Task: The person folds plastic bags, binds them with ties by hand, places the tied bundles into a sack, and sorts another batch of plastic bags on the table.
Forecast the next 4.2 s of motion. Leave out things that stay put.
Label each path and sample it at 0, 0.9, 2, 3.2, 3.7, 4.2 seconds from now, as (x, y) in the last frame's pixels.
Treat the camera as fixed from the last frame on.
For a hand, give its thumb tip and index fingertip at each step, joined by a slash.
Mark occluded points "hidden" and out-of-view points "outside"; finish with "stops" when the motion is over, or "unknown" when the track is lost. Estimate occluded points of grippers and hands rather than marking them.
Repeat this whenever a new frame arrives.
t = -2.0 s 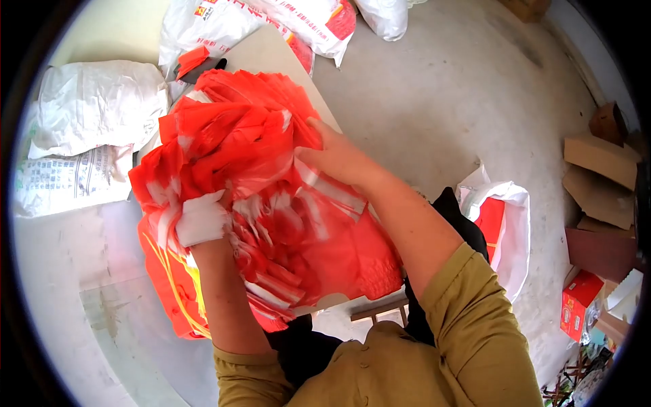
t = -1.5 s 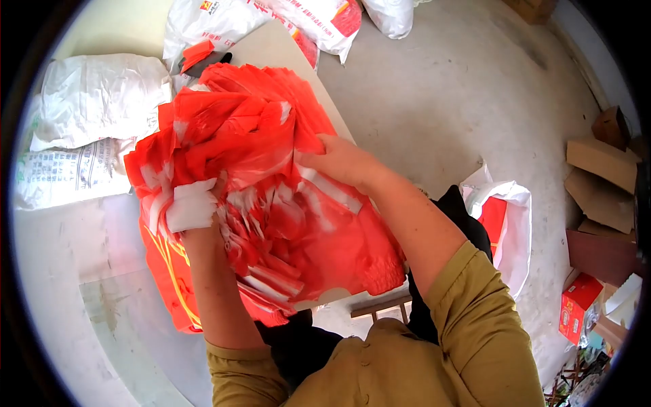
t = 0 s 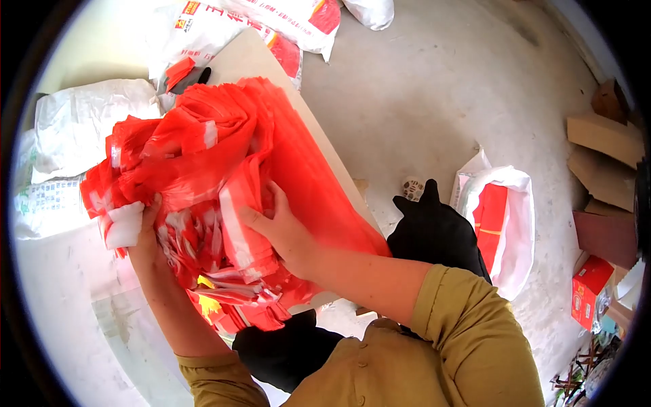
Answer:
stack of red and white plastic bags: (193, 165) (188, 182) (276, 227) (216, 249) (206, 265) (209, 262)
left hand: (156, 195)/(141, 184) (160, 195)/(144, 178) (291, 241)/(281, 222) (214, 298)/(211, 283) (214, 304)/(210, 290) (218, 309)/(218, 294)
right hand: (240, 209)/(258, 192) (232, 237)/(228, 241) (340, 281)/(334, 277) (242, 259)/(219, 235) (280, 330)/(261, 309) (263, 320)/(259, 286)

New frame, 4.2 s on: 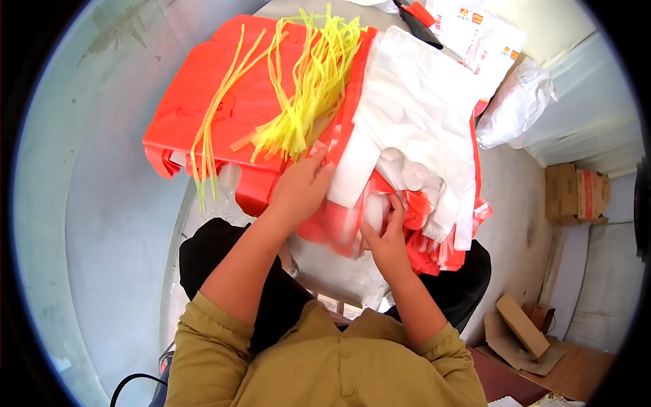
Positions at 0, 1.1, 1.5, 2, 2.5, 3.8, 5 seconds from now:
stack of red and white plastic bags: (409, 140) (401, 132) (397, 128) (401, 128) (403, 129) (403, 132) (410, 125)
left hand: (329, 167)/(321, 153) (337, 190)/(339, 180) (333, 168)/(328, 134) (350, 167)/(351, 131) (360, 177)/(352, 167) (365, 173)/(363, 172) (363, 156)/(361, 138)
right hand: (363, 222)/(388, 194) (366, 187)/(353, 184) (404, 165)/(385, 157) (420, 169)/(393, 160) (434, 162)/(402, 151) (399, 194)/(405, 163) (415, 178)/(422, 165)

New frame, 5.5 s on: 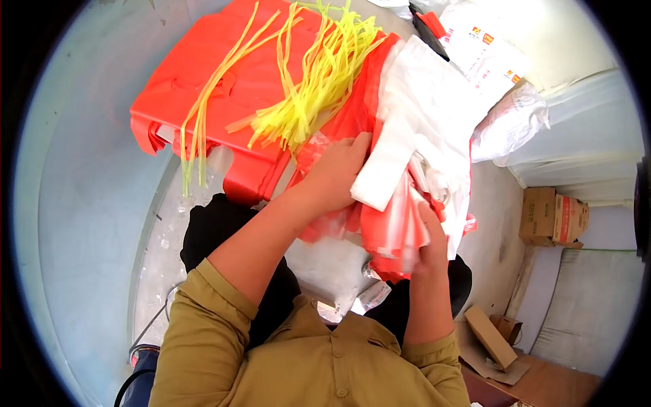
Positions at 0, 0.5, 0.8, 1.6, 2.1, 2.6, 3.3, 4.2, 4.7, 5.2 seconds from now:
left hand: (378, 169)/(370, 151) (381, 165)/(374, 144) (379, 168)/(373, 144) (356, 150)/(359, 140) (378, 146)/(376, 142) (394, 163)/(383, 173) (399, 207)/(370, 208) (367, 183)/(371, 170) (380, 166)/(379, 149) (377, 167)/(361, 168)
right hand: (421, 204)/(411, 191) (422, 197)/(400, 188) (417, 190)/(405, 178) (454, 181)/(442, 168) (458, 180)/(446, 165) (443, 177)/(435, 166) (438, 189)/(422, 172) (451, 178)/(433, 165) (464, 165)/(451, 151) (463, 167)/(450, 154)

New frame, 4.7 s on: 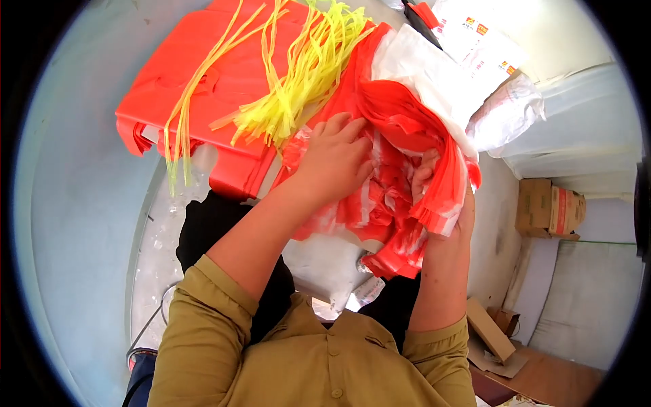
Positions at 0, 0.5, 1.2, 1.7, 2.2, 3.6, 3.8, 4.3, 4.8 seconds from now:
stack of red and white plastic bags: (419, 127) (421, 130) (417, 132) (410, 137) (411, 138) (410, 132) (406, 133) (408, 137) (410, 116)
left hand: (369, 160)/(367, 142) (365, 161)/(349, 163) (364, 152)/(364, 142) (369, 177)/(375, 174) (362, 169)/(373, 166) (346, 162)/(347, 130) (350, 171)/(351, 139) (347, 166)/(358, 125) (327, 147)/(326, 122)
right hand: (458, 158)/(443, 143) (456, 159)/(442, 146) (447, 168)/(427, 159) (405, 194)/(398, 180) (400, 180)/(399, 163) (422, 172)/(402, 163) (388, 182)/(390, 163) (379, 176)/(380, 157) (445, 138)/(434, 127)

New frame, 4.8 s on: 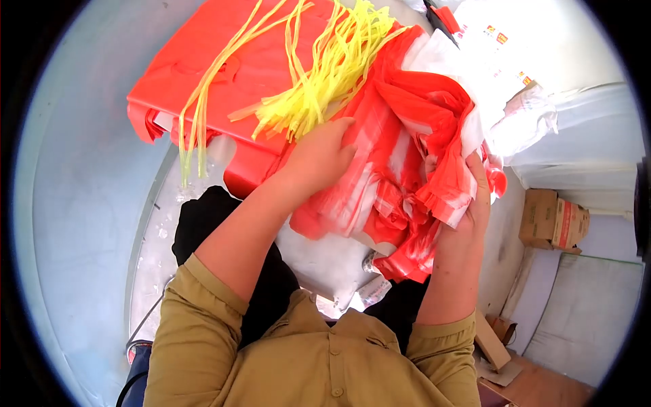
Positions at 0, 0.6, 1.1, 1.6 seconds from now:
stack of red and white plastic bags: (437, 124) (435, 133) (437, 138) (436, 140)
left hand: (351, 148)/(350, 122) (360, 142)/(355, 127) (337, 119)/(342, 153) (359, 134)/(348, 154)
right hand: (471, 149)/(460, 137) (453, 168)/(443, 152) (434, 179)/(425, 164) (429, 181)/(423, 164)

